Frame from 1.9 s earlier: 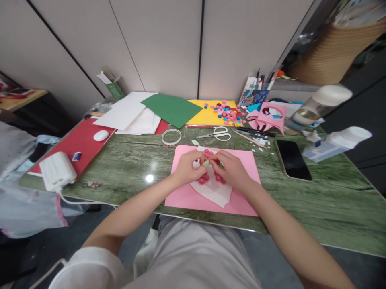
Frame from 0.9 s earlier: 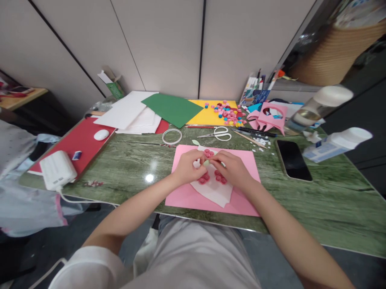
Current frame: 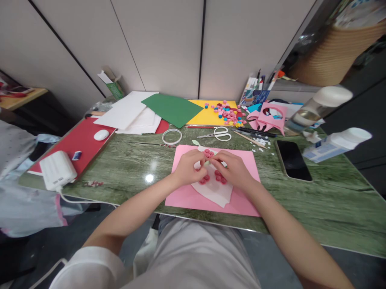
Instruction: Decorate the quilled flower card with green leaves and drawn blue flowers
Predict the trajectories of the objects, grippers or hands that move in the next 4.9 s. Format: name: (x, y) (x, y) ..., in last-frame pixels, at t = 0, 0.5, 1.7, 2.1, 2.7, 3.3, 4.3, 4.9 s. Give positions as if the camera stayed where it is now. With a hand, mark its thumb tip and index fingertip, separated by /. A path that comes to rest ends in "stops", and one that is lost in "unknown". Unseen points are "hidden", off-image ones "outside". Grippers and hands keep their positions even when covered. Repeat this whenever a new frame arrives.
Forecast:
left hand: (201, 168)/(201, 168) (203, 169)/(202, 170) (202, 166)/(201, 167) (204, 165)/(202, 167) (204, 167)/(202, 168) (203, 167)/(201, 167) (200, 161)/(198, 159) (201, 162)/(202, 160)
right hand: (213, 161)/(211, 164) (214, 162)/(211, 164) (214, 162)/(210, 162) (214, 163)/(209, 163) (215, 165)/(210, 164) (217, 162)/(213, 165) (255, 137)/(252, 136) (220, 161)/(219, 161)

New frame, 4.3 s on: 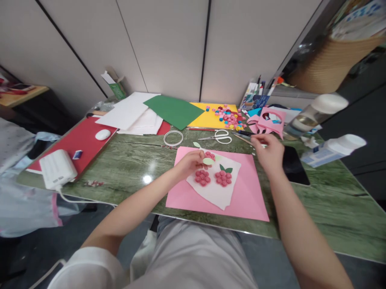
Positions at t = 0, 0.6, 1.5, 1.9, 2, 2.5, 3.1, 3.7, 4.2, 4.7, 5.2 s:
light green paper leaf: (208, 161) (209, 163) (217, 164) (212, 166) (210, 165) (234, 158) (231, 150) (220, 150) stops
white card with pink quilled flowers: (213, 176) (213, 176) (213, 176) (213, 176) (213, 176) (213, 175) (216, 167) (217, 164) stops
left hand: (202, 163)/(199, 161) (202, 164)/(203, 162) (210, 167)/(209, 167) (208, 169)/(210, 170) (209, 167)/(210, 170) (202, 157)/(205, 151) (196, 144)/(198, 141) (196, 142)/(199, 136) stops
right hand: (255, 141)/(252, 140) (221, 164)/(221, 164) (213, 165)/(212, 163) (211, 165)/(210, 165) (212, 163)/(213, 165) (239, 159)/(240, 160) (236, 153)/(237, 155) (228, 155)/(228, 158) (226, 151)/(227, 158) stops

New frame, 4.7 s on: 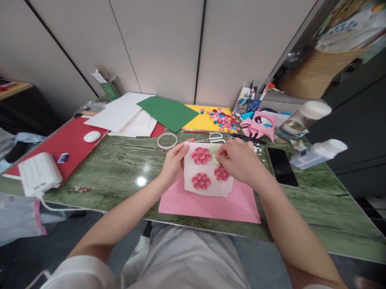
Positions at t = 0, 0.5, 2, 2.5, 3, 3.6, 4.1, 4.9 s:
light green paper leaf: (213, 153) (213, 152) (214, 153) (214, 152) (213, 153) (213, 153) (212, 153) (215, 168)
white card with pink quilled flowers: (209, 169) (208, 168) (209, 169) (209, 168) (208, 170) (208, 171) (206, 172) (206, 186)
left hand: (189, 146)/(192, 139) (189, 146)/(192, 139) (188, 146)/(192, 140) (189, 146)/(192, 140) (189, 145)/(193, 141) (189, 145)/(193, 142) (189, 146)/(193, 143) (196, 153)/(201, 151)
right hand: (221, 154)/(221, 162) (221, 155)/(219, 161) (222, 152)/(222, 159) (223, 152)/(223, 160) (222, 153)/(222, 161) (221, 153)/(222, 161) (212, 154)/(222, 157) (216, 179)/(208, 170)

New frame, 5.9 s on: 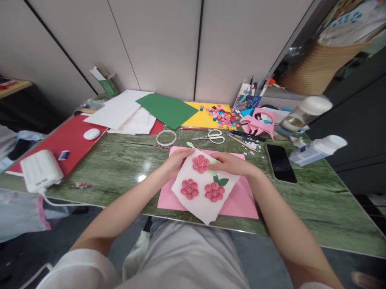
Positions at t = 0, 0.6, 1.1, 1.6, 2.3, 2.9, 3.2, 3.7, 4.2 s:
light green paper leaf: (213, 164) (221, 152) (221, 152) (217, 145) (210, 134) (211, 137) (209, 151) (212, 155) (212, 155)
white card with pink quilled flowers: (204, 182) (209, 162) (209, 163) (207, 157) (208, 149) (211, 153) (209, 166) (213, 170) (213, 170)
left hand: (195, 152)/(198, 153) (192, 149)/(194, 148) (192, 149)/(194, 148) (188, 146)/(191, 144) (185, 150)/(187, 146) (185, 148)/(185, 142) (184, 148)/(185, 142) (181, 152)/(184, 153) (181, 156)/(187, 154)
right hand: (208, 167)/(206, 166) (219, 158)/(215, 150) (219, 160)/(215, 151) (231, 145)/(227, 143) (229, 146)/(227, 140) (228, 148)/(226, 143) (226, 160)/(225, 157) (233, 163)/(243, 164) (234, 157)/(242, 159)

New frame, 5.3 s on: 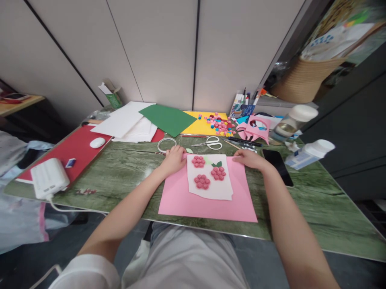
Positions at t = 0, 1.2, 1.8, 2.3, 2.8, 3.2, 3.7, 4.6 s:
dark green paper sheet: (168, 119) (168, 117) (172, 107) (124, 100) (138, 115) stops
left hand: (185, 158)/(186, 155) (180, 138)/(179, 130) (154, 109)/(155, 105) (117, 111)/(115, 111) (124, 117)/(114, 107) (190, 150)/(190, 144) (188, 152)/(190, 149) (197, 163)/(199, 160)
right hand: (233, 160)/(236, 160) (237, 157)/(239, 159) (238, 157)/(240, 159) (237, 157)/(239, 159) (236, 159)/(239, 160) (236, 160)/(238, 160) (236, 160)/(238, 160) (235, 150)/(237, 149)

